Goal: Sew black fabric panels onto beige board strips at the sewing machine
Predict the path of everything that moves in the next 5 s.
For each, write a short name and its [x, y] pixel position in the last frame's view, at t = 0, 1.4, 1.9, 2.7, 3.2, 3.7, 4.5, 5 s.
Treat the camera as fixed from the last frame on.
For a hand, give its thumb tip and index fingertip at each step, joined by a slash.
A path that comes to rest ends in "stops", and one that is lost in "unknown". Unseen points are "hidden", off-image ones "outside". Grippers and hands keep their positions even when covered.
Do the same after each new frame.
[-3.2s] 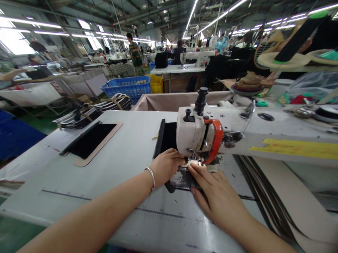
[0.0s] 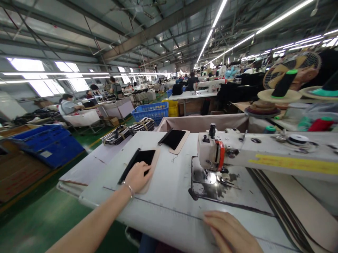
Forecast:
black fabric panel on beige board strip: [142, 165] [199, 223] [199, 215] [201, 216] [199, 210] [198, 210] [199, 212] [198, 213]
left hand: [152, 172]/[153, 169] [205, 203]/[211, 188] [204, 193]/[209, 182] [205, 187]/[208, 179] [206, 186]/[208, 178] [205, 186]/[208, 179] [204, 185]/[208, 178] [200, 175]/[201, 173]

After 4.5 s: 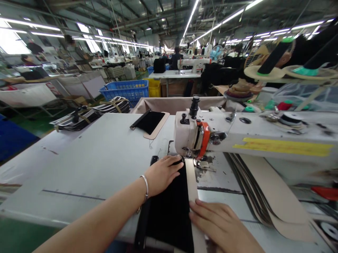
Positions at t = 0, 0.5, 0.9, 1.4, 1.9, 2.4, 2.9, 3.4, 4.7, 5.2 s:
black fabric panel on beige board strip: [170, 205] [170, 204] [168, 209] [172, 202] [170, 211] [169, 209] [170, 210] [171, 209] [171, 198] [169, 196]
left hand: [179, 173]/[184, 164] [175, 161]/[176, 159] [174, 162]/[174, 160] [180, 251]/[189, 244] [179, 180]/[183, 171] [179, 177]/[184, 169] [181, 178]/[184, 169] [181, 177]/[185, 171] [183, 247]/[188, 239] [183, 244]/[187, 241]
right hand: [209, 229]/[190, 215] [192, 182]/[183, 172] [192, 182]/[183, 171] [191, 181]/[183, 171] [192, 182]/[183, 172] [192, 181]/[184, 171] [193, 182]/[185, 172] [192, 181]/[185, 172] [206, 237]/[197, 229] [203, 235]/[191, 220]

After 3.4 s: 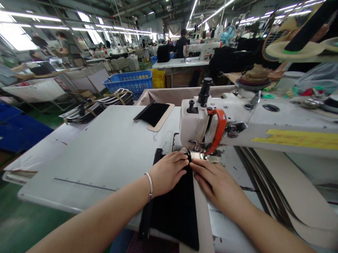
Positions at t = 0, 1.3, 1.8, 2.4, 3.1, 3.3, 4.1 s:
black fabric panel on beige board strip: [175, 202] [175, 192] [174, 189] [175, 191] [176, 170] [176, 167] [175, 162]
left hand: [186, 171]/[191, 164] [188, 242]/[193, 234] [188, 239]/[192, 235] [189, 187]/[194, 175] [187, 175]/[193, 165] [191, 202]/[193, 195] [188, 192]/[190, 191]
right hand: [198, 176]/[190, 166] [213, 234]/[203, 225] [210, 231]/[197, 216] [206, 227]/[193, 212] [202, 199]/[191, 185] [204, 205]/[194, 195] [204, 200]/[192, 190]

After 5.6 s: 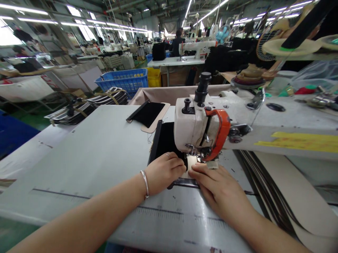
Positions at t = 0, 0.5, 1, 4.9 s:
black fabric panel on beige board strip: [170, 148] [169, 145] [168, 139] hidden
left hand: [184, 171]/[186, 171] [183, 172]/[187, 169] [180, 163]/[184, 164] unknown
right hand: [200, 179]/[190, 174] [200, 178]/[189, 171] [198, 176]/[188, 163] unknown

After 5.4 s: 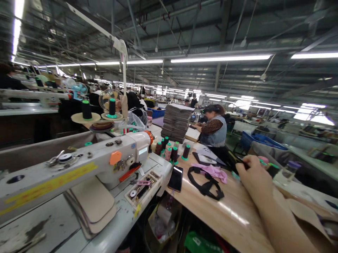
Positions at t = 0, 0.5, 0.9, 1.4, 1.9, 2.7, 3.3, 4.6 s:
black fabric panel on beige board strip: [230, 159] [116, 235] outside hidden hidden hidden hidden hidden
right hand: [241, 164]/[243, 163] [142, 207]/[141, 190] [118, 225]/[118, 199] unknown

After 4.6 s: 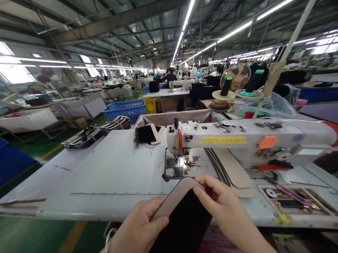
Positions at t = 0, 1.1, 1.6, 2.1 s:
black fabric panel on beige board strip: [182, 218] [173, 220] [172, 213] [136, 134]
left hand: [170, 219]/[172, 218] [156, 222]/[157, 228] [136, 241]/[151, 223] [122, 152]/[122, 150]
right hand: [195, 187]/[194, 194] [189, 191]/[192, 197] [190, 182]/[192, 191] [186, 182]/[182, 182]

